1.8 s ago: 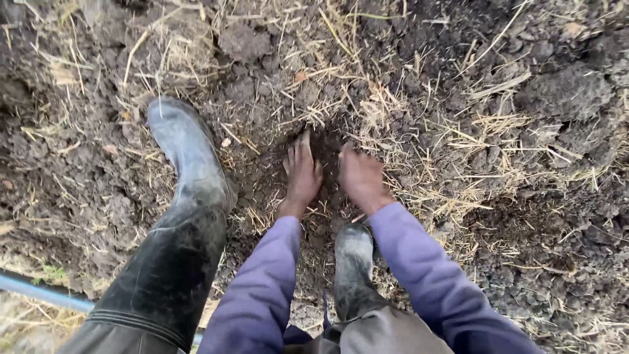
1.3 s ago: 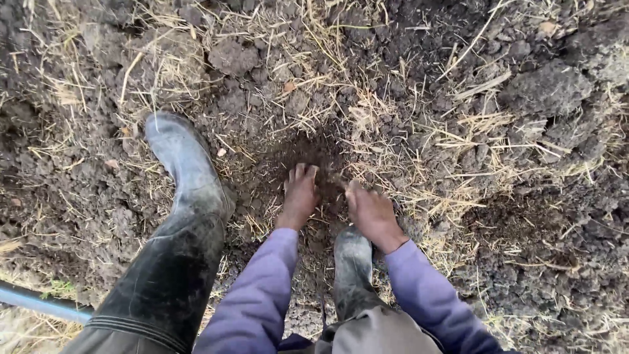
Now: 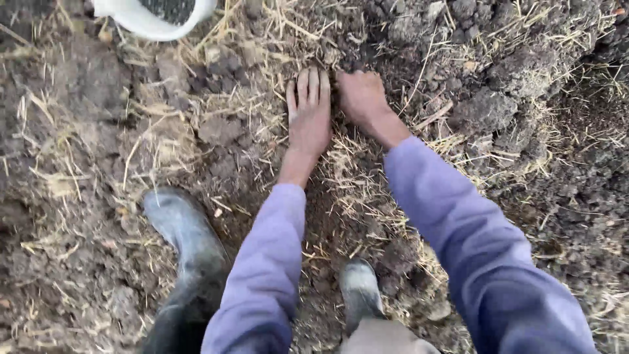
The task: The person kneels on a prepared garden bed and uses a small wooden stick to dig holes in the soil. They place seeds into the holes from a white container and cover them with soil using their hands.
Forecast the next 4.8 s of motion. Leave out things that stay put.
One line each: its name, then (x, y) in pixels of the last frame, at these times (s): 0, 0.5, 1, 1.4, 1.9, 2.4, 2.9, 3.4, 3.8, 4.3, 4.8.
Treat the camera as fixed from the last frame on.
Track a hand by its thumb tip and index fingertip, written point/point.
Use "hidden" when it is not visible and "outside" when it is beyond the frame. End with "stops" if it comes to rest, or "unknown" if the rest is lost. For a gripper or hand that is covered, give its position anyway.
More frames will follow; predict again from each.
small wooden stick: hidden (369, 58) (363, 102) (362, 77) (360, 45) (355, 102) (349, 86) (351, 41) (389, 70) (391, 91) (365, 98)
left hand: (300, 118)/(324, 70) (330, 135)/(349, 107) (331, 102)/(341, 60) (340, 134)/(348, 113) (341, 122)/(343, 97) (345, 120)/(336, 93) (341, 95)/(337, 66) (352, 115)/(355, 93) (350, 115)/(353, 102) (349, 120)/(350, 87) (352, 127)/(339, 74)
right hand: (348, 85)/(343, 85) (382, 55)/(395, 75) (378, 112)/(374, 113) (335, 72)/(337, 71) (371, 58)/(381, 58) (370, 114)/(370, 116) (360, 110)/(364, 109) (365, 54)/(367, 58) (402, 91)/(407, 91) (405, 113)/(412, 119) (369, 125)/(375, 115)

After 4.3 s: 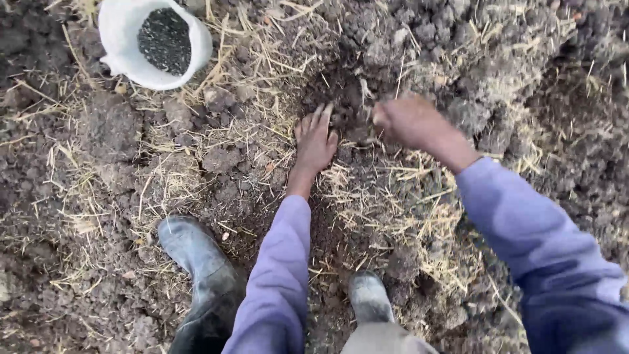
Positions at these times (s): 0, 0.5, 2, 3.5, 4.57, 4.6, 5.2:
small wooden stick: (368, 106) (346, 115) (368, 157) (256, 230) (201, 228) (202, 232) (198, 232)
left hand: (334, 136)/(332, 106) (338, 142)/(320, 96) (369, 173)/(354, 140) (232, 227)/(247, 222) (176, 231)/(190, 243) (176, 232)/(190, 244) (173, 227)/(186, 243)
right hand: (382, 124)/(390, 129) (353, 139)/(358, 129) (386, 167)/(366, 164) (308, 124)/(316, 112) (321, 128)/(332, 122) (322, 129)/(334, 122) (357, 112)/(352, 103)

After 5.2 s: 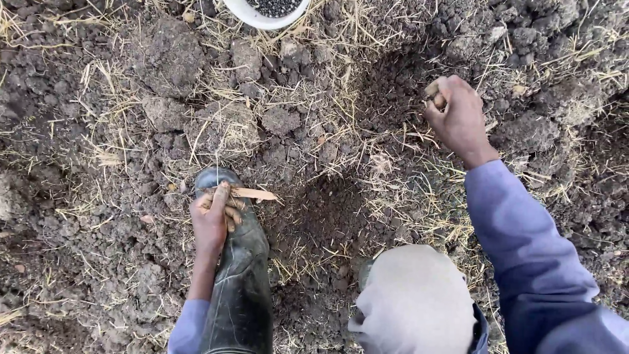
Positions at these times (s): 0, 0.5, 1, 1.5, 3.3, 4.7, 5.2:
left hand: (224, 182)/(232, 201) (222, 183)/(228, 202) (218, 180)/(225, 203) (219, 178)/(226, 201) (219, 186)/(226, 196) (216, 177)/(220, 200) (212, 179)/(214, 204)
right hand: (432, 105)/(430, 95) (399, 125)/(396, 122) (306, 226)/(301, 209) (316, 250)/(307, 228) (291, 89)/(307, 102) unknown

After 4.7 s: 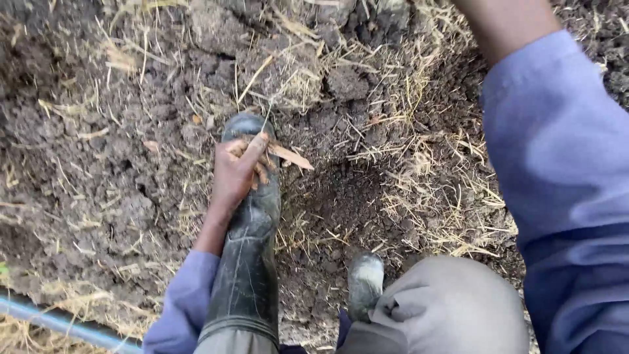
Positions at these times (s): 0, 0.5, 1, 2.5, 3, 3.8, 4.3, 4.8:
small wooden stick: (284, 153) (283, 153) (284, 152) (248, 132) (225, 92) (246, 84) (246, 85) (226, 74)
left hand: (266, 127)/(262, 154) (264, 129)/(257, 157) (264, 137)/(267, 152) (259, 135)/(244, 150) (207, 105)/(221, 118) (313, 263)/(312, 253) (310, 330)/(288, 303) (249, 270)/(241, 272)

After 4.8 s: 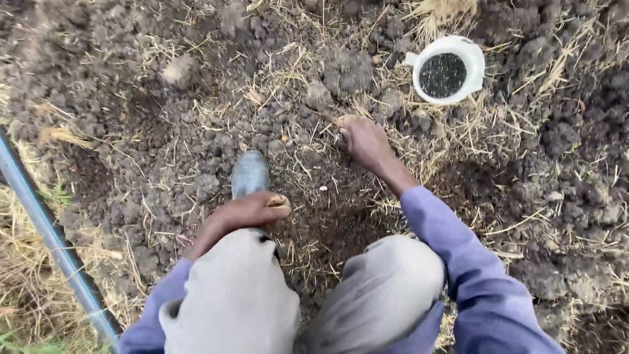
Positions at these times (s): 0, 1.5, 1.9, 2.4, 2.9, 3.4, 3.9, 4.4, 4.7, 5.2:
small wooden stick: (324, 116) (225, 85) (208, 94) (210, 95) (219, 95) (233, 91) (231, 96) (231, 66) (230, 70) (228, 77)
large pale soil clod: (181, 72) (177, 65) (109, 9) (107, 19) stops
handful of dark soil and straw: hidden hidden hidden hidden (201, 74) (193, 69) outside hidden hidden hidden
left hand: (295, 219)/(284, 226) (170, 68)/(170, 37) (124, 13)/outside (200, 79)/(203, 58) (197, 87)/(215, 81) (187, 79)/(201, 69) outside (202, 63)/(201, 44) (218, 96)/(218, 78) (211, 91)/(213, 81)
right hand: (342, 137)/(347, 138) (236, 83)/(237, 94) (215, 92)/(225, 102) (213, 88)/(228, 100) (227, 99)/(231, 104) (235, 89)/(241, 108) (235, 97)/(242, 110) (230, 64)/(241, 77) (232, 80)/(240, 83) (230, 62)/(241, 65)

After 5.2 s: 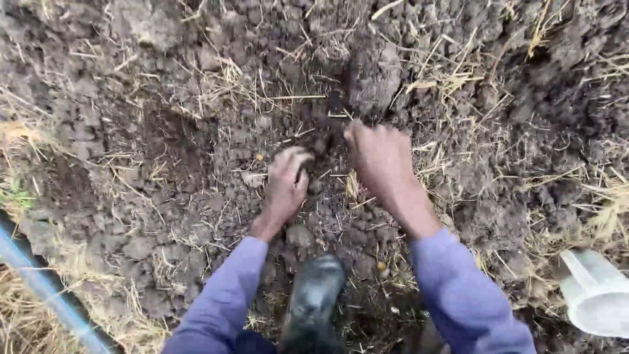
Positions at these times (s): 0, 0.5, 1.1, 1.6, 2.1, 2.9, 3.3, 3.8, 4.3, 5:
small wooden stick: (341, 177) (330, 174) (326, 161) hidden hidden hidden hidden hidden hidden hidden
left hand: (303, 175)/(307, 158) (322, 153)/(325, 134) (319, 165)/(314, 132) (320, 165)/(312, 146) (323, 164)/(314, 142) (319, 159)/(318, 154) (313, 155)/(299, 126) (314, 156)/(292, 123) (316, 159)/(317, 140) (313, 160)/(304, 128)
right hand: (345, 146)/(356, 147) (344, 186)/(347, 181) (334, 178)/(338, 174) (319, 125)/(315, 122) (337, 134)/(341, 132) (322, 120)/(328, 115) (334, 161)/(332, 156) (316, 131)/(317, 125) (346, 140)/(349, 135) (334, 150)/(335, 138)

